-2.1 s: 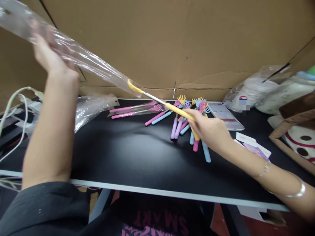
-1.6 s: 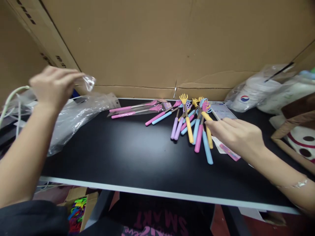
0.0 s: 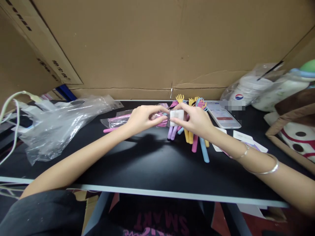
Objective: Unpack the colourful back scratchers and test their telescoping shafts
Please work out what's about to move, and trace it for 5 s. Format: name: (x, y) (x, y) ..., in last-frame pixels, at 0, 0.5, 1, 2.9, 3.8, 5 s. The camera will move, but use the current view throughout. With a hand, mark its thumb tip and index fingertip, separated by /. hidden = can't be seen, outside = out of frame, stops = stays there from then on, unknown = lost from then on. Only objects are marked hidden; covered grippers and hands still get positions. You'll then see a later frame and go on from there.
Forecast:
clear plastic sleeve: (140, 120) (137, 127) (136, 126) (48, 77) hidden hidden
clear plastic sleeve: (128, 113) (128, 113) (128, 113) (128, 113) (135, 110) (148, 124)
pink back scratcher: (135, 126) (130, 131) (129, 130) (181, 104) (178, 118) (179, 117)
pink back scratcher: (129, 116) (129, 116) (129, 116) (129, 116) (130, 112) (144, 127)
left hand: (165, 117)/(165, 114) (164, 123)/(164, 123) (165, 120)/(164, 120) (94, 79)/(98, 77) (140, 110)/(143, 107) (160, 122)/(162, 122)
right hand: (172, 118)/(175, 113) (183, 122)/(179, 115) (177, 118)/(180, 121) (195, 133)/(190, 131) (178, 129)/(181, 122) (178, 112)/(174, 112)

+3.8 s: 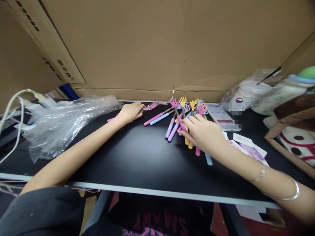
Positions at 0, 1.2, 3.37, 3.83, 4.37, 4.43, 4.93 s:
clear plastic sleeve: (138, 110) (153, 124) hidden hidden hidden hidden hidden
pink back scratcher: (133, 113) (148, 127) (192, 123) (183, 132) (192, 119) (190, 118) (154, 115)
left hand: (142, 111)/(144, 108) (162, 123)/(164, 123) unknown
right hand: (180, 130)/(182, 123) (180, 114)/(175, 113) (204, 144)/(199, 145) (211, 138)/(203, 135) (209, 132)/(201, 130) (207, 131)/(199, 129) (175, 129)/(171, 128)

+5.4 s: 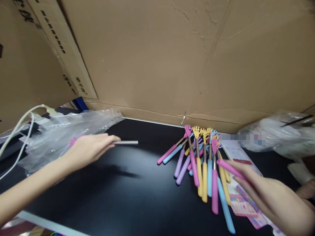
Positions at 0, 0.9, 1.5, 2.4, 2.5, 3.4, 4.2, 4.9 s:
pink back scratcher: (104, 142) (126, 133) (120, 131) stops
pink back scratcher: (173, 148) (173, 148) (171, 149) (160, 161) (193, 141) (132, 133) (125, 131) (125, 131)
blue back scratcher: (179, 148) (179, 148) (179, 148) (179, 148) (179, 148) (179, 148) (173, 143) (156, 149)
pink handle grip: (234, 171) (135, 137) (125, 131) stops
pink handle grip: hidden hidden hidden hidden (109, 156) (134, 128) (131, 128) (131, 128)
left hand: (117, 145)/(120, 144) (129, 134)/(130, 131) (167, 149)/(163, 142) (128, 174)/(123, 171) (101, 158)/(100, 156) (137, 128)/(134, 123) (166, 148)/(161, 141) (141, 155)/(136, 161)
right hand: (229, 179)/(217, 163) (140, 135)/(138, 132) (176, 134)/(172, 134) (173, 155)/(171, 156) (193, 141)/(189, 143) (151, 127)/(148, 123) (169, 142)/(169, 141) (156, 146)/(154, 147)

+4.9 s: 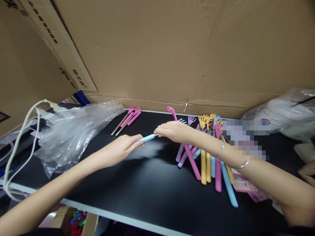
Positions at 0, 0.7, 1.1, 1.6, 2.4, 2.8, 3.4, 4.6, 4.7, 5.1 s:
blue back scratcher: (158, 134) (141, 140) (145, 133) (145, 133) (154, 127) (148, 118) (138, 118) stops
purple back scratcher: (182, 147) (182, 147) (182, 147) (182, 147) (182, 147) (182, 147) (182, 147) (166, 131) (166, 131) (171, 135)
blue handle grip: hidden hidden hidden hidden hidden (122, 128) (140, 118) (142, 119) stops
left hand: (145, 142)/(140, 149) (120, 152)/(112, 163) (133, 143)/(138, 138) (136, 142)/(137, 137) (143, 138)/(139, 137) (134, 124)/(135, 122) (146, 117)/(145, 112) (154, 140)/(152, 140) (156, 142)/(151, 140) (158, 143)/(153, 142)
right hand: (158, 134)/(157, 135) (158, 136)/(159, 137) (156, 132)/(154, 129) (153, 134)/(153, 130) (155, 123)/(150, 123) (144, 122)/(144, 122) (168, 116)/(164, 114) (167, 132)/(166, 132) (167, 132)/(166, 132) (168, 134)/(168, 135)

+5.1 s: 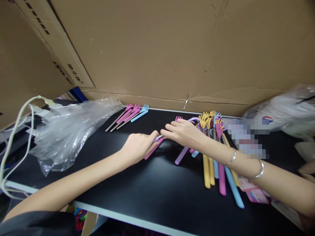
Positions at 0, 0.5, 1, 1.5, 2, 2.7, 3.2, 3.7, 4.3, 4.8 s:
pink back scratcher: (161, 141) (161, 141) (163, 137) (162, 143) (171, 128) (141, 124) (137, 125) stops
purple back scratcher: (170, 133) (241, 114) (173, 130) (177, 139) (175, 127) (164, 126) (146, 124) (148, 118) (145, 123) (143, 120)
purple back scratcher: (188, 147) (188, 147) (188, 147) (188, 147) (188, 147) (188, 147) (188, 147) (188, 147) (188, 147) (186, 139)
purple handle grip: hidden hidden (142, 141) (124, 158) (112, 133) (146, 121) (144, 116) (148, 119) (147, 122) (146, 119)
pink handle grip: hidden hidden hidden hidden (125, 128) (143, 122) hidden hidden hidden (138, 122)
right hand: (167, 132)/(167, 133) (206, 120)/(207, 123) (167, 136)/(165, 132) (180, 133)/(179, 137) (169, 128)/(170, 128) (161, 128)/(158, 129) (153, 123)/(150, 119) (186, 111)/(179, 110) (200, 127)/(192, 126) (183, 137)/(183, 137)

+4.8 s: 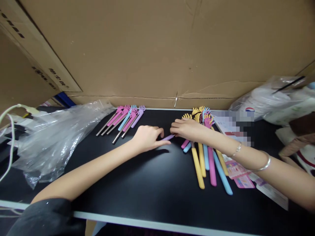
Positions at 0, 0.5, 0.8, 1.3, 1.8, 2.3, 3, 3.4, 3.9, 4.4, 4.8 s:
purple back scratcher: (176, 134) (164, 130) (154, 132) (147, 131) (151, 132) (171, 126) (142, 119) (137, 123) stops
yellow back scratcher: (183, 118) (183, 118) (183, 118) (183, 118) (183, 118) (183, 118) (183, 118) (182, 121) (163, 116) (161, 139) (172, 123)
purple handle grip: hidden hidden hidden hidden hidden (122, 142) (139, 128) (140, 121) stops
left hand: (168, 139)/(159, 135) (149, 137)/(144, 134) (133, 142)/(133, 142) (137, 138)/(143, 130) (142, 139)/(140, 136) (130, 141)/(126, 142) (145, 125)/(141, 125) (147, 117)/(145, 113) (160, 121)/(155, 116) (139, 149)/(132, 152) (107, 143)/(106, 143)
right hand: (175, 133)/(174, 133) (166, 130)/(167, 130) (176, 126)/(177, 127) (168, 128)/(166, 123) (158, 130)/(160, 132) (174, 128)/(179, 130) (143, 118)/(142, 118) (179, 117)/(174, 115) (162, 117)/(161, 116) (165, 136)/(161, 135) (174, 124)/(170, 125)

